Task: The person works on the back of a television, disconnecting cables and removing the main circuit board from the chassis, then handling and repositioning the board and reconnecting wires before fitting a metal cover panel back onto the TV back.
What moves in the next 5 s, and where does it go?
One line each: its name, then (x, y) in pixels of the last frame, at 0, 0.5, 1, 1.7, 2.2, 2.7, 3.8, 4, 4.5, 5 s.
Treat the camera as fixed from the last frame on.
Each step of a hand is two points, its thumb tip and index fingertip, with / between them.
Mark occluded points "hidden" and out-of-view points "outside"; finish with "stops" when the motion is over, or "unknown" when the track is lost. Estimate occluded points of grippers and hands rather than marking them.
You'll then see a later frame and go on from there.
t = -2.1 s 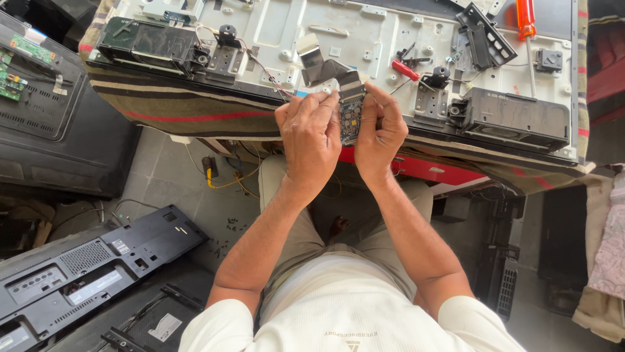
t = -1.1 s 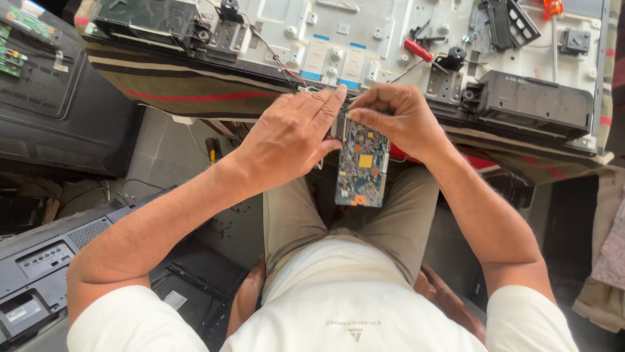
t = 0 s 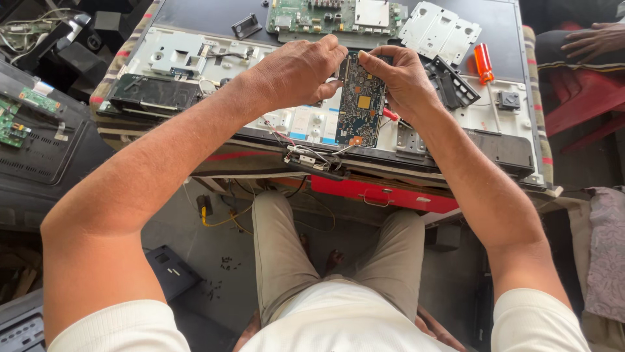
small dark blue circuit board: (361, 100) (373, 85) (377, 92) (379, 99) (384, 103) (360, 124) (352, 136) (372, 126) (391, 67) (290, 14)
black folded ribbon cable: (327, 90) (332, 78) (344, 72) (337, 70) (328, 77) (291, 130) (254, 162) (233, 154) (241, 102) (211, 41)
left hand: (335, 90)/(335, 56) (344, 76)/(344, 42) (347, 84)/(344, 58) (343, 85)/(346, 56) (336, 95)/(345, 60) (281, 106)/(315, 92) (258, 142)/(264, 118) (237, 135)/(240, 110) (250, 100)/(245, 77) (219, 38)/(211, 21)
right hand: (366, 57)/(364, 62) (370, 43)/(370, 46) (366, 53)/(372, 55) (368, 62)/(374, 62) (397, 60)/(382, 70) (364, 85)/(345, 92) (355, 99)/(350, 101) (376, 87)/(373, 89) (384, 33)/(383, 37) outside/(298, 2)

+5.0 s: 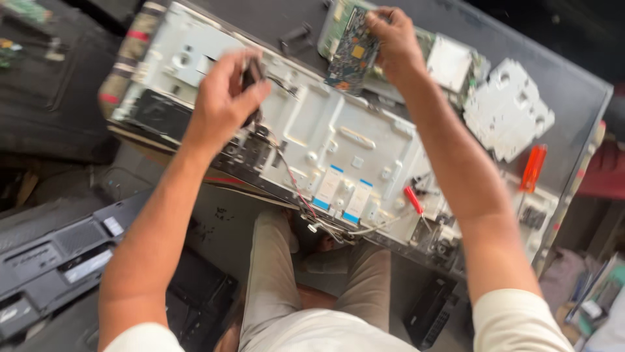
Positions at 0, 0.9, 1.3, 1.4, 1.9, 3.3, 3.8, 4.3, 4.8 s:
small dark blue circuit board: (354, 51) (251, 2) stops
black folded ribbon cable: (254, 88) (79, 288) outside outside outside hidden hidden hidden hidden
left hand: (264, 88)/(259, 59) (87, 273)/(57, 248) (19, 341)/outside outside outside unknown
right hand: (368, 8)/(368, 9) outside (252, 162)/(253, 167) (255, 173)/(255, 178) (220, 140)/(222, 142) unknown

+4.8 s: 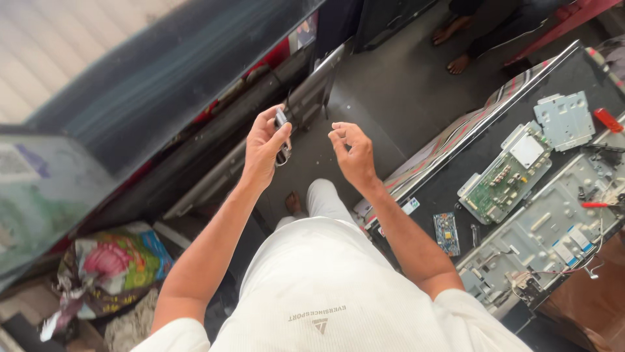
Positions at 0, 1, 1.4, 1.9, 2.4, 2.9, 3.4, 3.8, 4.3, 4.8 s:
black folded ribbon cable: (282, 137) outside outside outside outside outside outside (317, 113) (329, 240) (311, 285)
small teal circuit board: hidden hidden hidden hidden hidden outside outside (254, 60) (284, 238) (276, 295)
left hand: (288, 126)/(284, 106) outside outside outside outside outside outside (301, 113)/(289, 117) (314, 259)/(307, 261) (302, 310)/(298, 313)
right hand: (333, 135)/(334, 131) outside outside outside outside outside outside (281, 39)/(249, 49) (286, 209)/(272, 232) (260, 298)/(264, 303)

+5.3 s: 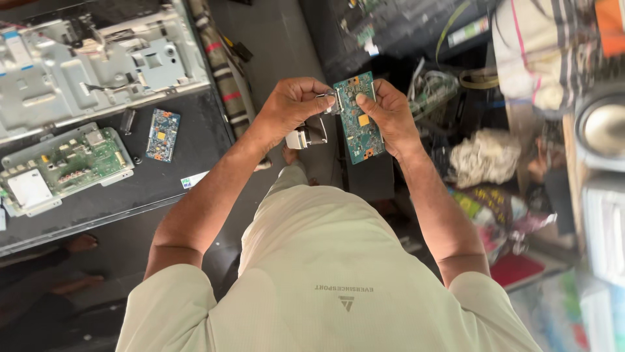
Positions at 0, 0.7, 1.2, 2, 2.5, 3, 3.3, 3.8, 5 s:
black folded ribbon cable: (312, 125) (254, 46) (267, 16) outside (150, 101) (130, 77) (129, 71) (109, 61) outside
small teal circuit board: (359, 117) (296, 10) outside outside (143, 74) (117, 48) (115, 44) (92, 33) outside
left hand: (331, 100)/(333, 100) (253, 0)/(258, 4) outside outside (131, 88)/(139, 87) (114, 64)/(123, 65) (112, 59)/(120, 59) (90, 52)/(98, 51) outside
right hand: (362, 95)/(360, 92) outside outside outside (129, 79)/(127, 75) (104, 55)/(103, 55) (101, 50)/(99, 48) (84, 41)/(80, 39) outside

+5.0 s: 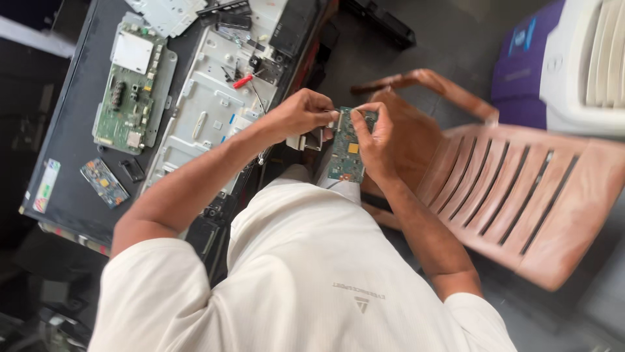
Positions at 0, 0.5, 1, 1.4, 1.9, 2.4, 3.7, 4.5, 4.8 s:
black folded ribbon cable: (312, 137) (225, 100) (185, 97) (182, 99) hidden hidden (189, 84) (188, 86) (188, 81)
small teal circuit board: (351, 145) (261, 92) (218, 117) (210, 119) (203, 113) (199, 103) (196, 109) (200, 113) (196, 109)
left hand: (338, 116)/(337, 124) (231, 75)/(233, 78) (172, 127)/(165, 134) (196, 142)/(187, 137) unknown
right hand: (355, 115)/(359, 113) (253, 62)/(258, 63) (219, 91)/(211, 84) (216, 99)/(205, 89) (196, 86)/(197, 86) (191, 76)/(191, 76) (190, 78)/(193, 82) (194, 83)/(198, 85) (192, 78)/(196, 82)

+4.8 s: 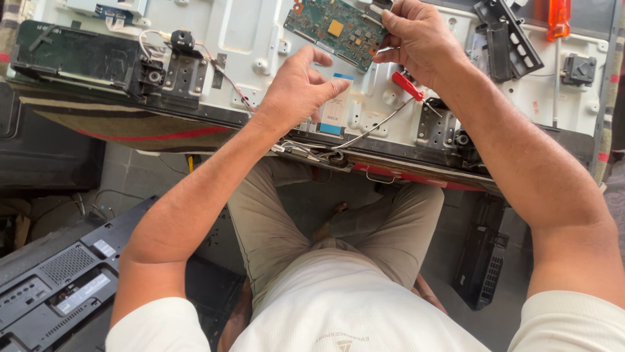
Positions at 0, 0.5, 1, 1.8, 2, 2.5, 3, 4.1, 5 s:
black folded ribbon cable: (380, 6) hidden hidden hidden hidden hidden (365, 23) (368, 15) (366, 18)
small teal circuit board: (336, 28) (329, 37) (327, 43) (327, 46) (328, 46) (327, 49) (328, 47) (324, 46) (321, 50)
left hand: (342, 85)/(327, 68) (338, 84)/(338, 95) (338, 84)/(338, 96) (337, 83)/(342, 94) (337, 83)/(343, 93) (337, 83)/(340, 93) (339, 82)/(342, 88) (341, 74)/(344, 81) (339, 83)/(342, 81)
right hand: (385, 11)/(379, 20) (379, 17)/(369, 21) (376, 22)/(366, 26) (375, 21)/(366, 26) (376, 22)/(367, 25) (376, 24)/(366, 25) (374, 24)/(366, 25) (374, 23)/(369, 29) (368, 27)/(364, 26)

